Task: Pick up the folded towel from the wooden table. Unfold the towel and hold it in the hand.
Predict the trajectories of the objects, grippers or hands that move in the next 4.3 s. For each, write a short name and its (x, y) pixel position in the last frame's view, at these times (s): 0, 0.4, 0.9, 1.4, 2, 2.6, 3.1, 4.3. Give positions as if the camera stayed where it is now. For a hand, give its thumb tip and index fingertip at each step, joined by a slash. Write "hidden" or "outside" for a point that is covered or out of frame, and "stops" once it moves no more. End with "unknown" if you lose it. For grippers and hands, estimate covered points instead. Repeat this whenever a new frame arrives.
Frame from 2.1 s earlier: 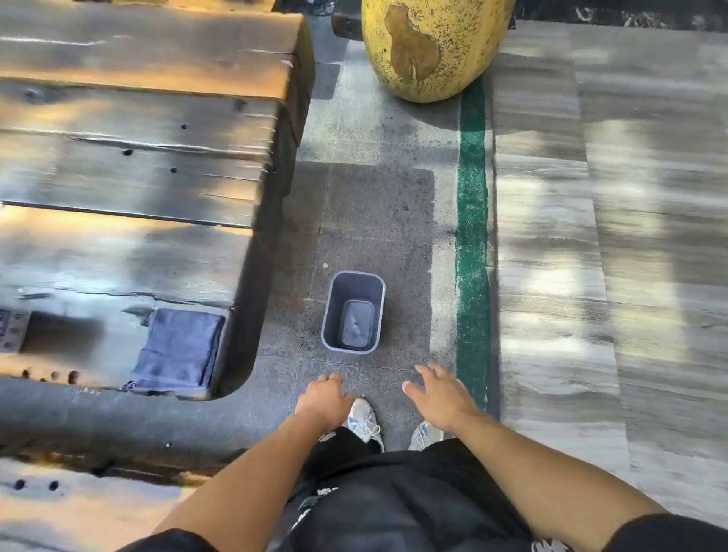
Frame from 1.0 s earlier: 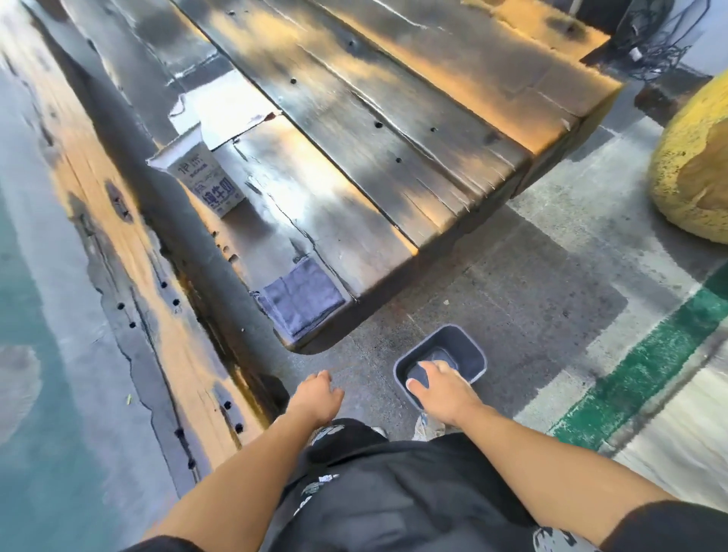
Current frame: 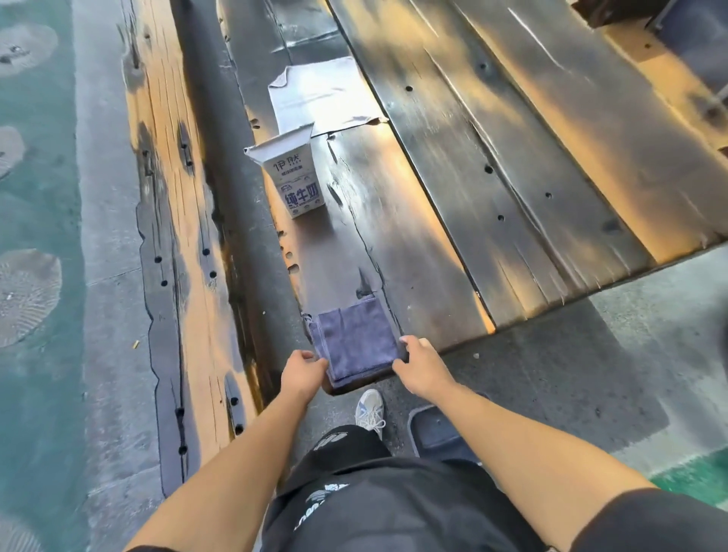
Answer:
blue-purple towel: (356, 339) (353, 337) (353, 340) (364, 352) (436, 387) (505, 472) (510, 500) outside
left hand: (324, 362)/(312, 358) (330, 345)/(318, 342) (340, 352)/(334, 351) (348, 348)/(348, 352) (416, 372)/(419, 379) (492, 452)/(499, 459) (526, 505)/(518, 498) outside
right hand: (396, 361)/(402, 340) (382, 339)/(391, 322) (374, 345)/(385, 333) (387, 358)/(387, 348) (467, 391)/(467, 374) (530, 486)/(536, 458) (518, 512)/(521, 480) outside

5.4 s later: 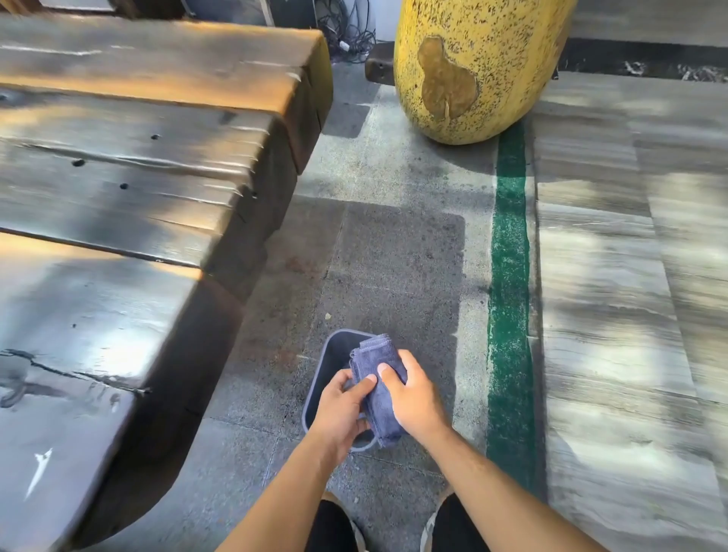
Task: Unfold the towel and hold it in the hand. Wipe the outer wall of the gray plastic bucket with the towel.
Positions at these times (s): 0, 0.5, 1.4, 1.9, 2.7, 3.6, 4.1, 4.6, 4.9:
blue-purple towel: (379, 385) (378, 374) (383, 344) (406, 337) (406, 342) (358, 362) (349, 362) stops
gray plastic bucket: (344, 387) (344, 387) (344, 387) (352, 395) stops
left hand: (375, 379)/(374, 380) (372, 368)/(373, 368) (362, 348)/(372, 358) (397, 374)/(393, 378) (363, 358)/(366, 368) (339, 344)/(364, 349) (338, 344)/(358, 347) (349, 351)/(362, 354) (350, 372)/(352, 363)
right hand: (382, 364)/(385, 362) (382, 357)/(383, 358) (388, 331)/(389, 330) (408, 325)/(408, 326) (407, 328)/(412, 319) (358, 349)/(359, 350) (349, 353)/(349, 356) stops

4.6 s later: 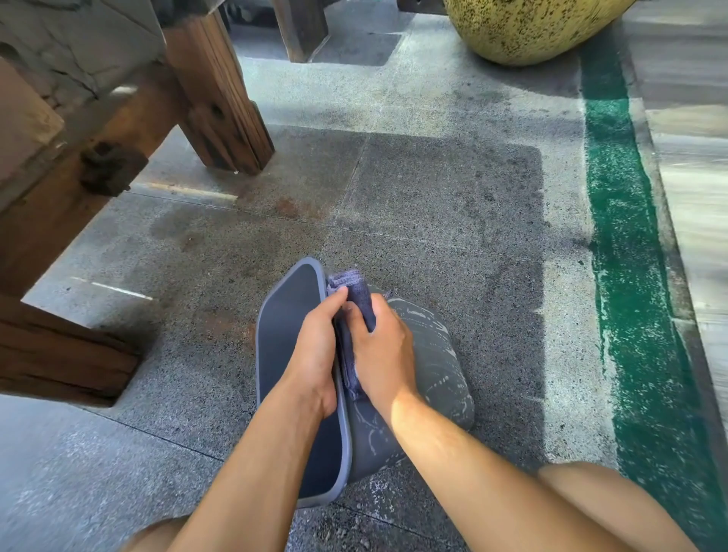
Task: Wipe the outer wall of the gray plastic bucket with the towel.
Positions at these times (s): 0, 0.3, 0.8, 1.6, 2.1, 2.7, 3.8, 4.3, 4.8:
blue-purple towel: (353, 328) (351, 329) (360, 331) (393, 330) (406, 331) (434, 328) (474, 311) (477, 283) (420, 281)
gray plastic bucket: (362, 385) (358, 385) (358, 384) (358, 388) (356, 390) (357, 390) (371, 380) (378, 377) (379, 398)
left hand: (353, 296)/(380, 305) (354, 341)/(360, 326) (342, 350)/(343, 327) (340, 327)/(332, 315) (334, 336)/(317, 325) (331, 341)/(318, 327) (351, 310)/(367, 309) (363, 289)/(380, 306) (349, 281)/(385, 308)
right hand: (350, 303)/(353, 314) (352, 305)/(356, 317) (361, 305)/(364, 318) (393, 310)/(397, 315) (404, 309)/(406, 316) (434, 307)/(435, 314) (478, 290)/(482, 294) (478, 263)/(480, 259) (424, 256)/(426, 264)

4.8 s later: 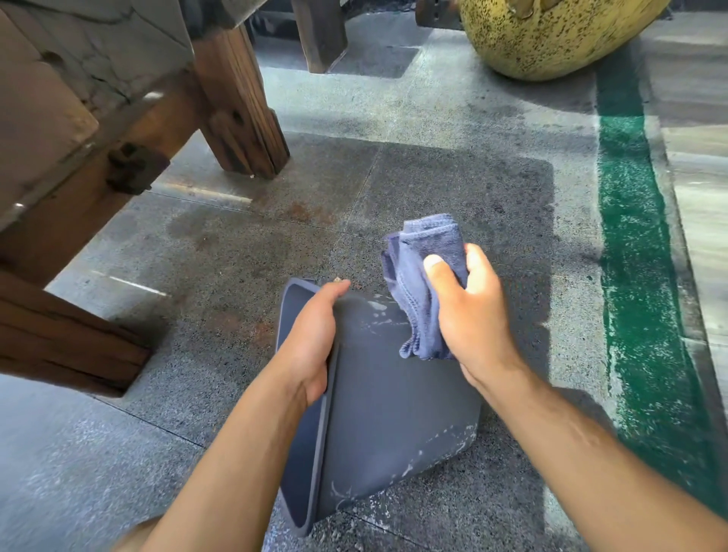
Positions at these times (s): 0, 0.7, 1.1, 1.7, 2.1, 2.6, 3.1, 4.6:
blue-purple towel: (423, 285) (368, 297) (355, 307) (364, 304) (402, 309) (441, 315) (470, 316) (445, 303)
gray plastic bucket: (378, 396) (386, 376) (383, 380) (375, 374) (373, 373) (375, 372) (376, 367) (379, 363)
left hand: (354, 282)/(388, 310) (337, 263)/(395, 281) (327, 266)/(381, 282) (337, 270)/(361, 309) (333, 284)/(345, 312) (324, 284)/(334, 315) (318, 285)/(330, 316) (351, 286)/(374, 303)
right hand: (427, 261)/(429, 269) (368, 274)/(377, 284) (344, 285)/(368, 303) (355, 287)/(368, 295) (395, 289)/(407, 304) (436, 293)/(448, 309) (466, 292)/(478, 312) (433, 276)/(446, 285)

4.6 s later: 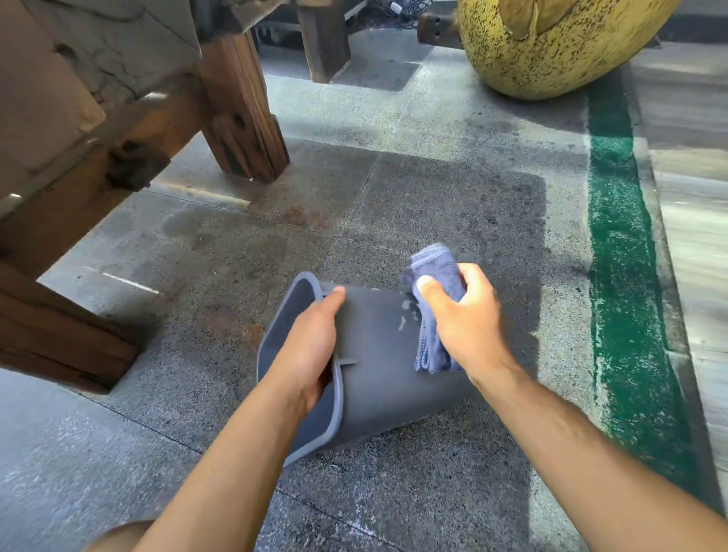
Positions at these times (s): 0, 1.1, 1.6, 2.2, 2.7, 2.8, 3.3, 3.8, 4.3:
blue-purple towel: (436, 305) (366, 275) (381, 288) (393, 299) (406, 307) (410, 306) (440, 312) (464, 321) (489, 319)
gray plastic bucket: (370, 362) (383, 355) (382, 357) (376, 355) (366, 355) (365, 354) (368, 355) (370, 358) (366, 362)
left hand: (344, 284)/(367, 303) (346, 270)/(381, 293) (366, 279)/(392, 296) (354, 280)/(367, 299) (353, 301)/(354, 308) (350, 304)/(351, 309) (334, 324)/(336, 318) stops
right hand: (425, 278)/(437, 287) (363, 275)/(378, 287) (377, 280)/(391, 288) (391, 285)/(401, 290) (401, 286)/(410, 291) (405, 287)/(413, 292) (436, 291)/(446, 303) (463, 299)/(475, 312) (476, 301)/(496, 305)

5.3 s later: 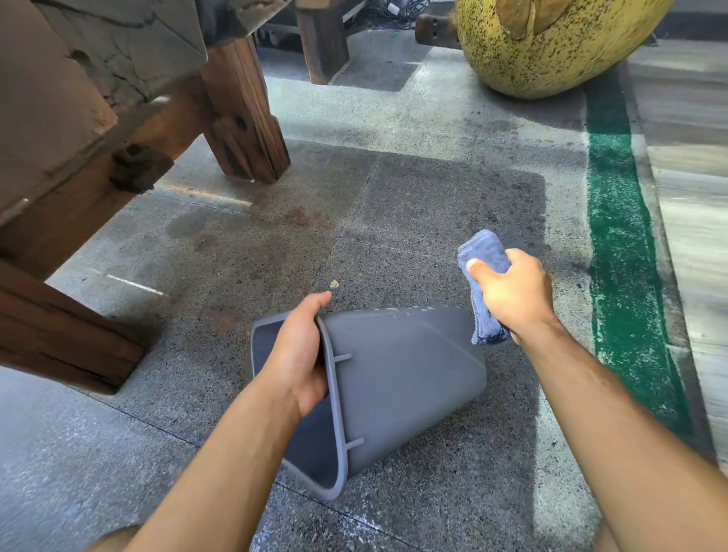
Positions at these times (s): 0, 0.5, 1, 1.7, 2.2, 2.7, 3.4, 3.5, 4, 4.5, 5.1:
blue-purple towel: (483, 285) (462, 296) (421, 294) (337, 340) (361, 335) (396, 328) (456, 334) (460, 335) (472, 326) (417, 311) (428, 299)
gray plastic bucket: (373, 381) (373, 369) (368, 371) (365, 376) (359, 379) (354, 379) (354, 378) (355, 380) (358, 380) (370, 378) (372, 396)
left hand: (331, 294)/(361, 320) (349, 309)/(375, 317) (338, 311)/(363, 311) (316, 320)/(350, 328) (311, 338)/(332, 330) (301, 345)/(318, 338) (291, 345)/(311, 345) (291, 344)/(311, 343) (301, 343)/(321, 342) (336, 327)/(354, 335) (334, 320)/(353, 328)
right hand: (473, 260)/(484, 273) (451, 271)/(466, 283) (413, 265)/(421, 282) (321, 324)/(337, 339) (348, 321)/(369, 337) (384, 313)/(399, 329) (444, 312)/(452, 322) (451, 317)/(463, 326) (458, 308)/(473, 320) (407, 289)/(423, 304) (420, 274)/(431, 295)

